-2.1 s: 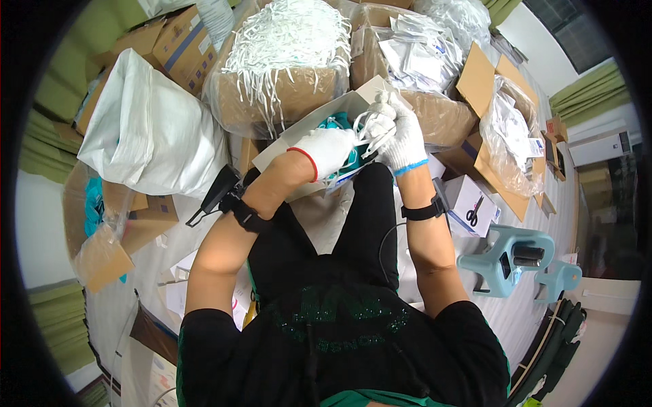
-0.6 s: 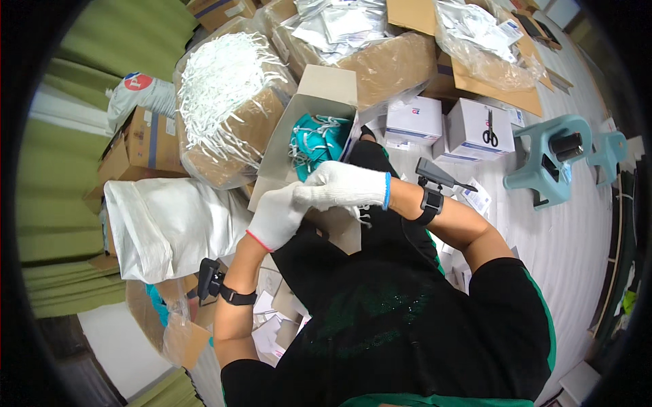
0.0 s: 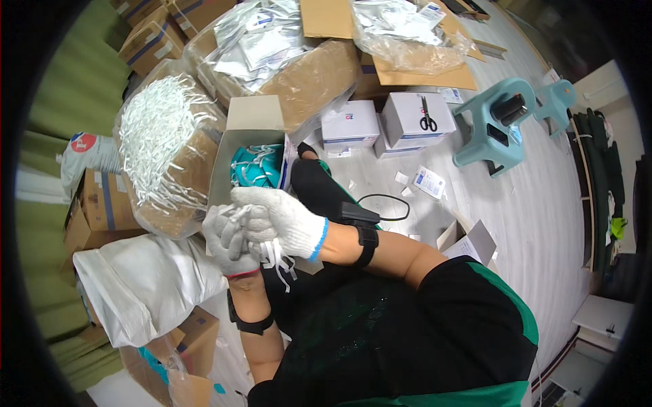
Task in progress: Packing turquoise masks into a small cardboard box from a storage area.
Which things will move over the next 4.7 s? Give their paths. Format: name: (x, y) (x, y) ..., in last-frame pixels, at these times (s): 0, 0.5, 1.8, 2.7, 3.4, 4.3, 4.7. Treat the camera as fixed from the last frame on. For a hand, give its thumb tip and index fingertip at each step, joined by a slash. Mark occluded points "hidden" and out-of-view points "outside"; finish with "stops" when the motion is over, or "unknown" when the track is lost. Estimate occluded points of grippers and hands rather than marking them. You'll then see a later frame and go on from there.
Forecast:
bundle of white elastic straps: (267, 244) (254, 227) (241, 214) (268, 200) (249, 199) (264, 225) (257, 207)
left hand: (218, 223)/(216, 209) (214, 202)/(226, 197) (231, 210)/(210, 200) (239, 182)/(253, 193) (225, 205)/(223, 199) (236, 199)/(246, 192) (234, 201)/(243, 207)
right hand: (236, 190)/(251, 205) (239, 180)/(239, 194) (225, 186)/(227, 196) (253, 155)/(250, 179) (237, 111)/(241, 148) (233, 199)/(249, 213) (239, 180)/(244, 194)

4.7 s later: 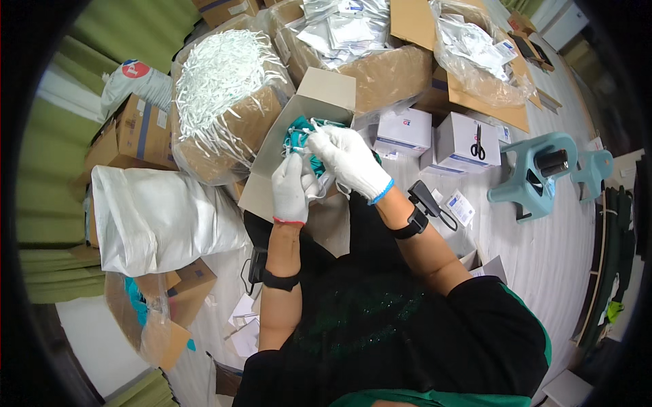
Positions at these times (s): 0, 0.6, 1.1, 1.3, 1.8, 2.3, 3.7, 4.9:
bundle of white elastic straps: (320, 168) (334, 186) (327, 172) (327, 187) (313, 150) (312, 167) (245, 162) hidden
left hand: (297, 155)/(304, 164) (288, 162)/(288, 181) (274, 154)/(296, 159) (300, 154)/(310, 169) (298, 165)/(311, 178) (272, 176)/(277, 206) (237, 150)/(249, 157) (293, 138)/(291, 141)
right hand: (315, 135)/(312, 151) (335, 117)/(332, 135) (315, 131)/(321, 156) (310, 145)/(318, 166) (310, 144)/(308, 153) (326, 105)/(332, 121) (318, 166)/(305, 174) (365, 179)/(361, 187)

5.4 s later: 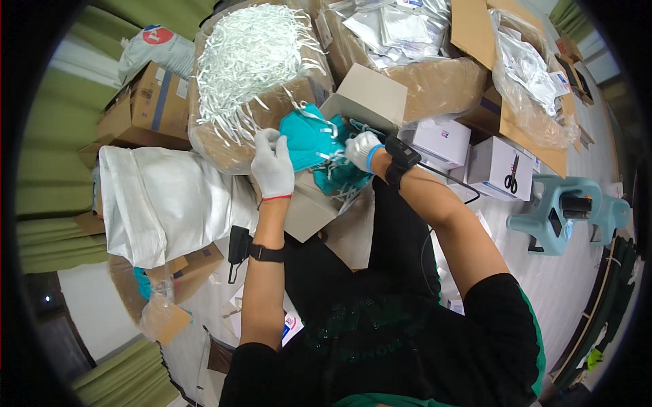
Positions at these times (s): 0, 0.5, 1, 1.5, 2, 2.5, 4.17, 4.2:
turquoise folded mask: (306, 137) (301, 142) (305, 127) (315, 137) (309, 140) (320, 209) (279, 181) (278, 184)
turquoise folded mask: (344, 153) (365, 140) (375, 136) (329, 132) (317, 136) (326, 207) (279, 181) (278, 184)
bundle of white elastic straps: hidden hidden hidden hidden (339, 160) (457, 88) (312, 148) (311, 145)
left hand: (282, 139)/(276, 135) (284, 142)/(278, 130) (280, 137)/(277, 131) (310, 145)/(316, 138) (293, 138)/(303, 137) (327, 209)/(338, 205) (297, 167)/(300, 176) (299, 172)/(302, 180)
right hand: (353, 154)/(353, 151) (378, 124)/(376, 121) (395, 120)/(394, 123) (344, 126)/(350, 127) (361, 142)/(357, 158) (463, 73)/(461, 87) (327, 112)/(325, 121) (330, 107)/(326, 115)

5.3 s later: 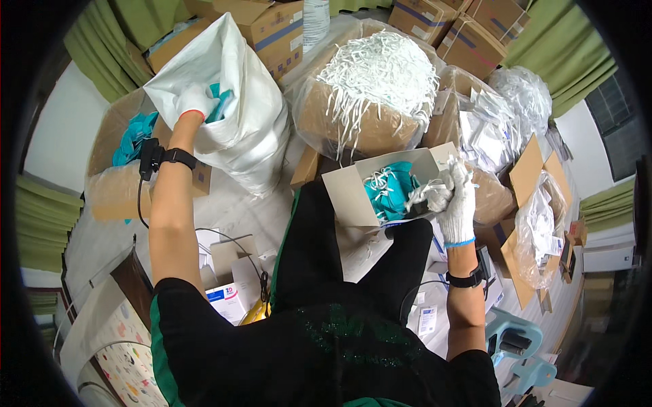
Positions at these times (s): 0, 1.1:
bundle of white elastic straps: (430, 193) (449, 201)
left hand: (214, 101)/(209, 97) (423, 201)/(425, 212)
right hand: (456, 164)/(451, 172) (485, 167)/(481, 188)

